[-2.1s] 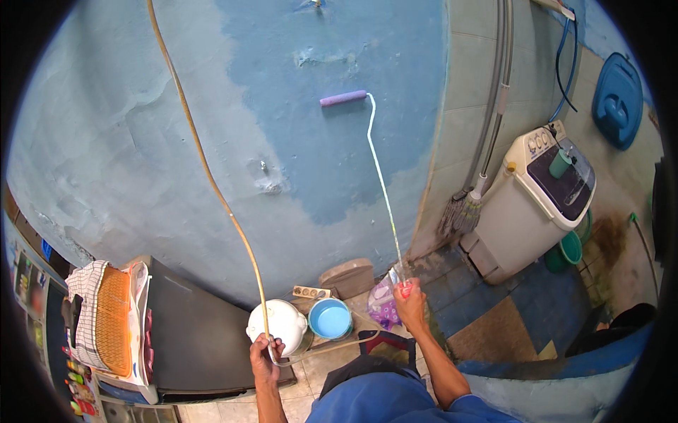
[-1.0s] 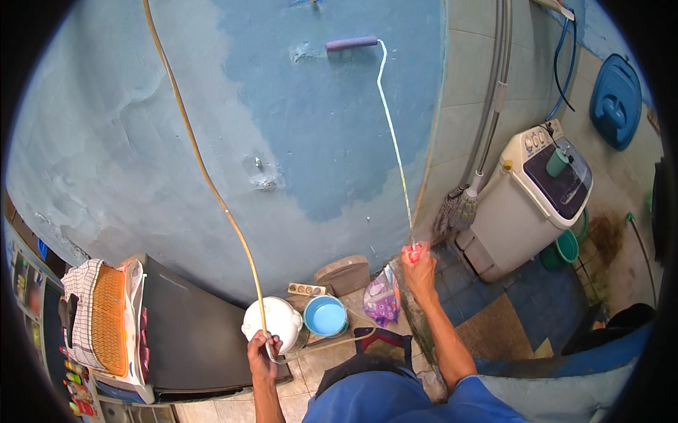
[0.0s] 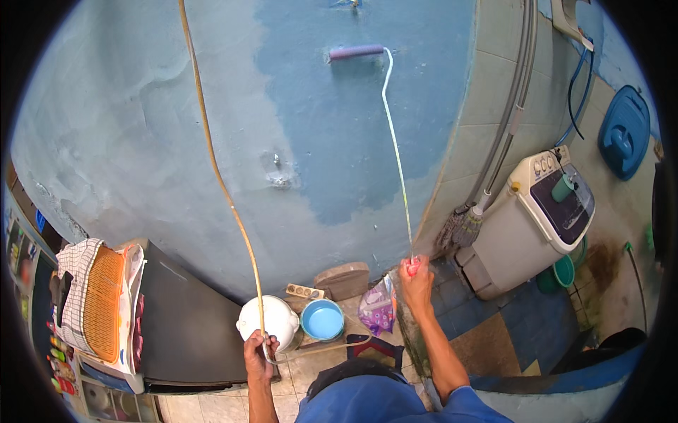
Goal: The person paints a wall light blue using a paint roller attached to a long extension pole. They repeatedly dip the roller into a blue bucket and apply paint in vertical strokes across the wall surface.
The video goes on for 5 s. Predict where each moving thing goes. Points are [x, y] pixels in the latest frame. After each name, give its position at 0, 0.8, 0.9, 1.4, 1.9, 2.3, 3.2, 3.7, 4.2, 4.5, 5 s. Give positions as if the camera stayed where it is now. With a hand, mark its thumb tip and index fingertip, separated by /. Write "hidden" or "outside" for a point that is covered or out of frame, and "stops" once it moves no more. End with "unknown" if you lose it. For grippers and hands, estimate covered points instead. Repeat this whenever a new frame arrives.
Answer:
long-handled purple paint roller: [394, 137] [383, 140] [378, 126] [367, 109] [354, 102] [346, 90] [407, 96] [404, 78] [423, 90] [424, 59] [433, 18]
yellowish power cable: [232, 206] [233, 202] [233, 203] [234, 200] [231, 199] [236, 202] [244, 198] [243, 198] [239, 187] [243, 197] [242, 197]
left hand: [259, 337]/[263, 338] [257, 333]/[262, 335] [256, 332]/[261, 335] [254, 330]/[259, 333] [256, 332]/[259, 334] [258, 329]/[261, 331] [263, 327]/[269, 331] stops
right hand: [403, 260]/[416, 255] [393, 259]/[404, 256] [391, 254]/[402, 251] [379, 240]/[392, 236] [362, 229]/[376, 226] [357, 217]/[369, 216] [418, 211]/[430, 210] [413, 194]/[423, 195] [419, 200]/[429, 201] [424, 174]/[434, 180] [438, 128]/[448, 137]

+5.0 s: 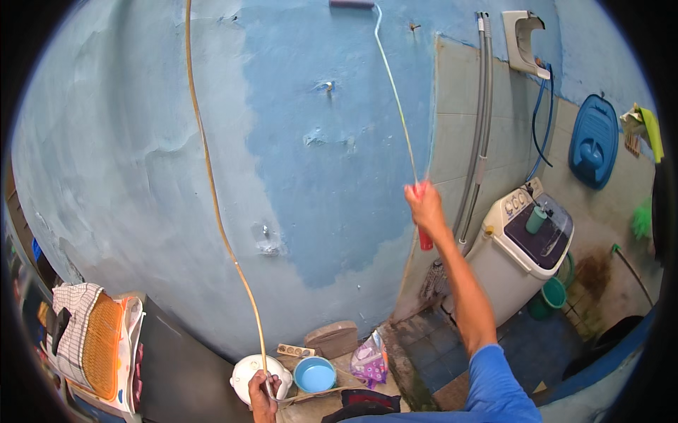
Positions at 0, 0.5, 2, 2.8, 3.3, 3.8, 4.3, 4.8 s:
long-handled purple paint roller: [395, 92] [411, 150] [373, 80] [364, 86] [343, 102] [330, 110] [332, 252] [346, 321]
yellowish power cable: [235, 262] [232, 266] [232, 265] [228, 265] [221, 266] [223, 264] stops
left hand: [259, 375]/[265, 378] [258, 378]/[263, 380] [263, 376]/[266, 376] [253, 377]/[256, 379] [248, 379]/[252, 381] stops
right hand: [404, 193]/[415, 200] [420, 253]/[429, 254] [393, 180]/[406, 184] [382, 192]/[395, 198] [363, 215]/[376, 218] [343, 207]/[358, 210] [351, 343]/[360, 339] [372, 392]/[382, 389]

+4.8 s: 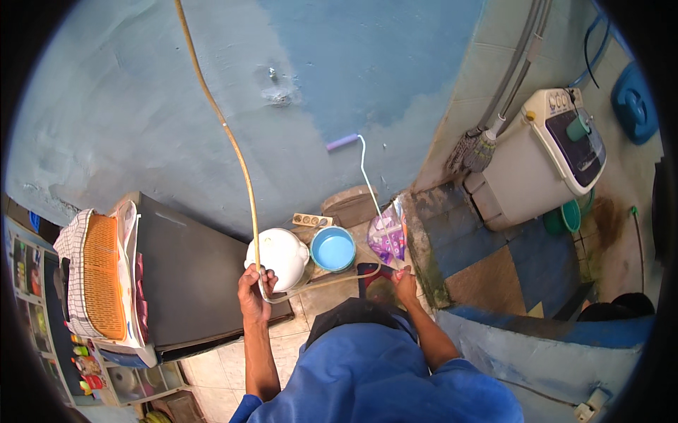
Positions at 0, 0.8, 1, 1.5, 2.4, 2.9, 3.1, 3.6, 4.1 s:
long-handled purple paint roller: [369, 185] [387, 176] [387, 176] [383, 174] [356, 133] [373, 188] [393, 189] [416, 129] [424, 101]
yellowish power cable: [225, 125] [226, 124] [229, 122] [235, 118] [234, 125] [230, 132] [237, 126] [240, 126] [249, 121]
left hand: [254, 273]/[259, 273] [254, 272]/[260, 275] [256, 272]/[263, 274] [267, 272]/[274, 273] [275, 279]/[282, 280] [275, 281]/[281, 281] [279, 278]/[284, 281] [283, 275]/[288, 278] [294, 268]/[299, 270]
right hand: [393, 272]/[403, 269] [408, 259]/[415, 256] [409, 256]/[417, 254] [406, 255]/[414, 253] [386, 230]/[396, 227] [401, 265]/[408, 263] [413, 268]/[421, 266] [430, 218]/[436, 219] [435, 200]/[442, 200]

